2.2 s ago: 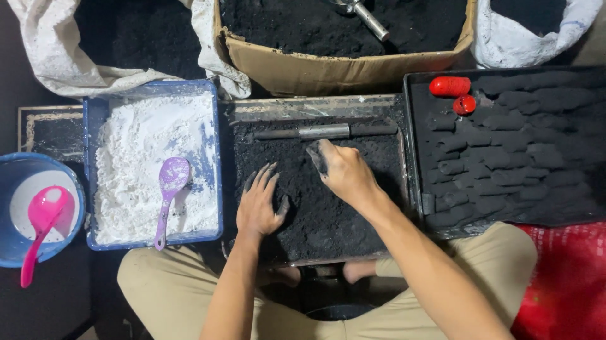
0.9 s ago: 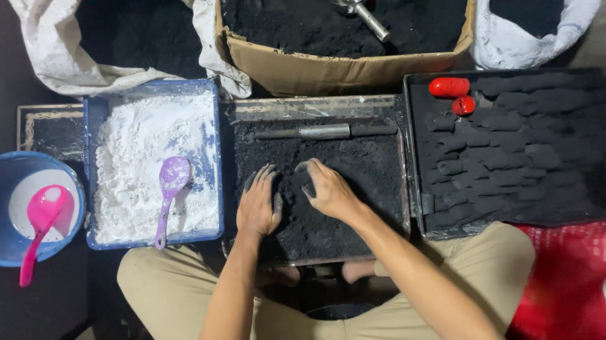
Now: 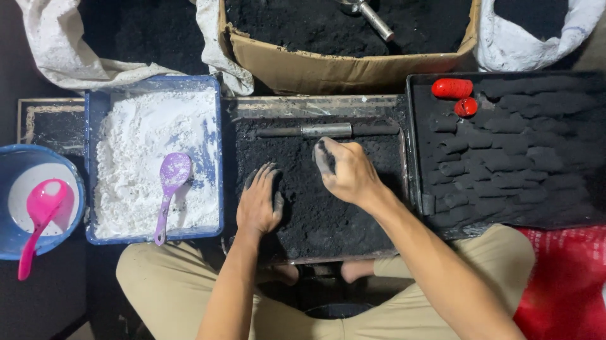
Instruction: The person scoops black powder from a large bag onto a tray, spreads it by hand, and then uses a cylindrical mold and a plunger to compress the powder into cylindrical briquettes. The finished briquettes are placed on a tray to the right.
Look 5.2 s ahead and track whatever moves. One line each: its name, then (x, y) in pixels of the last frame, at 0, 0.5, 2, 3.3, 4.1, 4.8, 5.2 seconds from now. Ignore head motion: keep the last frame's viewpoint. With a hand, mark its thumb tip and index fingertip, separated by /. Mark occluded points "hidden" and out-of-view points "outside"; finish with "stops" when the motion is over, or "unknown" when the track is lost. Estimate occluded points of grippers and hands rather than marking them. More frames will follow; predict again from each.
right hand: (320, 164)/(319, 162) (322, 153)/(322, 161) (307, 195)/(308, 183) (318, 171)/(315, 166) (328, 168)/(327, 160) (325, 165)/(325, 174) (324, 167)/(314, 150)

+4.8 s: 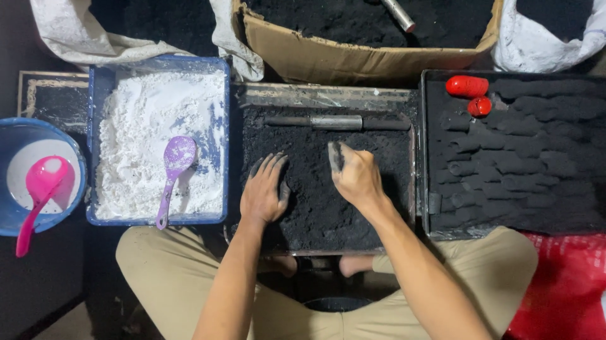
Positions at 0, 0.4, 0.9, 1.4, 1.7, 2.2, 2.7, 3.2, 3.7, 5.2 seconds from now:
left hand: (286, 185)/(285, 157) (287, 187)/(285, 158) (312, 206)/(302, 157) (299, 195)/(306, 174) (294, 201)/(296, 170) (297, 186)/(292, 170) (296, 176)/(299, 157) (301, 187)/(305, 171) (306, 191)/(297, 162) (311, 205)/(296, 163)
right hand: (335, 157)/(335, 166) (335, 159)/(326, 141) (334, 193)/(345, 162) (340, 188)/(348, 164) (345, 188)/(350, 165) (346, 189)/(350, 167) (343, 189)/(349, 168) (344, 188)/(350, 167) (335, 192)/(350, 165) (337, 179)/(330, 159)

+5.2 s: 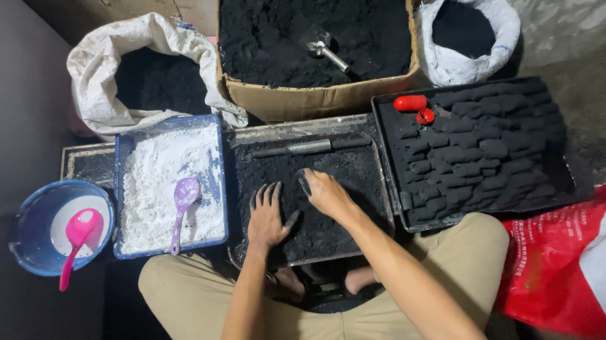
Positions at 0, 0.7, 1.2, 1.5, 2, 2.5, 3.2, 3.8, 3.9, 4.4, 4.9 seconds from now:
left hand: (297, 215)/(279, 183) (287, 208)/(277, 195) (277, 203)/(277, 189) (280, 208)/(283, 184) (279, 209)/(285, 175) (311, 194)/(299, 169) (275, 199)/(278, 177) (280, 201)/(283, 171) (277, 197)/(283, 172) (287, 207)/(277, 183) (277, 216)/(272, 191)
right hand: (311, 188)/(304, 173) (306, 182)/(309, 173) (311, 186)/(309, 175) (306, 189)/(306, 172) (321, 218)/(325, 188) (314, 228)/(324, 189) (317, 221)/(323, 194) (318, 221)/(324, 196) (318, 220)/(324, 196) (315, 217)/(328, 183) (282, 209)/(282, 192)

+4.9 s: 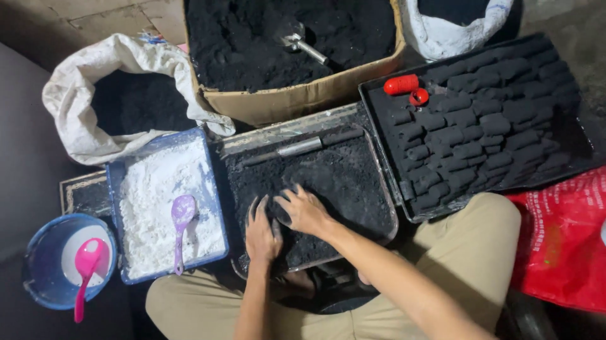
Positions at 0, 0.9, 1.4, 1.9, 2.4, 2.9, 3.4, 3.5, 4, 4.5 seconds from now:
left hand: (276, 223)/(267, 198) (289, 213)/(281, 200) (276, 219)/(273, 186) (279, 215)/(270, 187) (277, 211)/(269, 186) (269, 198)/(265, 182) (270, 194)/(270, 169) (277, 194)/(275, 169) (295, 252)/(267, 220) (294, 226)/(293, 193)
right hand: (279, 216)/(276, 199) (302, 199)/(301, 175) (300, 194)/(293, 173) (300, 193)/(292, 171) (301, 191)/(293, 179) (297, 194)/(296, 179) (305, 187)/(300, 184) (291, 186)/(291, 181) (276, 225)/(270, 190) (303, 201)/(303, 184)

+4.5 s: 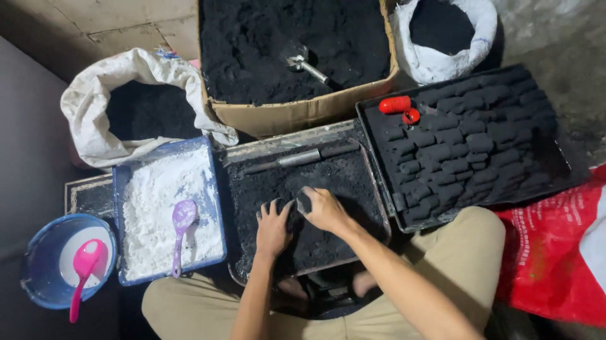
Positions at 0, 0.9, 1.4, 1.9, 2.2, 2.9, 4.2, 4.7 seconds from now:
left hand: (291, 234)/(291, 202) (277, 210)/(269, 208) (272, 214)/(265, 200) (265, 218)/(267, 193) (268, 216)/(264, 193) (285, 225)/(267, 205) (282, 219)/(269, 194) (272, 211)/(267, 198)
right hand: (301, 208)/(301, 193) (300, 197)/(299, 182) (302, 194)/(298, 184) (306, 201)/(300, 186) (301, 199)/(301, 182) (308, 243)/(320, 190) (300, 203)/(301, 184) (298, 199)/(294, 190)

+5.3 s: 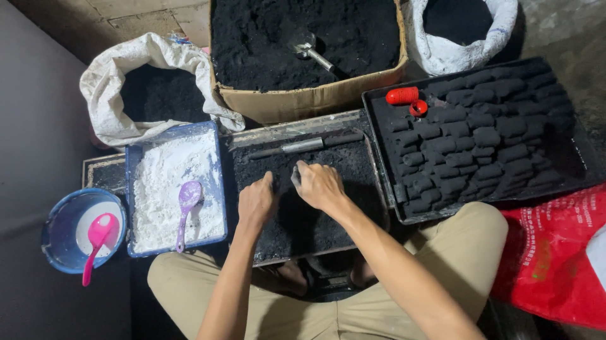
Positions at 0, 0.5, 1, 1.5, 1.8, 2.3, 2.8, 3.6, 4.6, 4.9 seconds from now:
silver metal tube mold: (302, 145) (302, 145) (302, 145) (302, 145) (302, 145) (308, 163) (259, 149) (340, 196) (325, 197) (322, 197)
dark plunger rod: (306, 145) (306, 145) (306, 145) (306, 145) (306, 148) (313, 164) (335, 158) (324, 163) stops
left hand: (275, 189)/(269, 181) (275, 188)/(271, 188) (275, 194)/(269, 195) (281, 199)/(266, 184) (284, 199)/(272, 180) (298, 168)/(307, 155) (255, 172)/(249, 146) (350, 202)/(342, 187) (301, 224)/(278, 186) (303, 218)/(283, 188)
right hand: (298, 182)/(297, 171) (294, 175)/(299, 178) (300, 190)/(299, 181) (313, 163)/(316, 147) (330, 155)/(327, 141) (338, 174)/(334, 163) (365, 187)/(371, 174) (343, 211)/(338, 193) (319, 202)/(329, 191) (318, 203)/(327, 193)

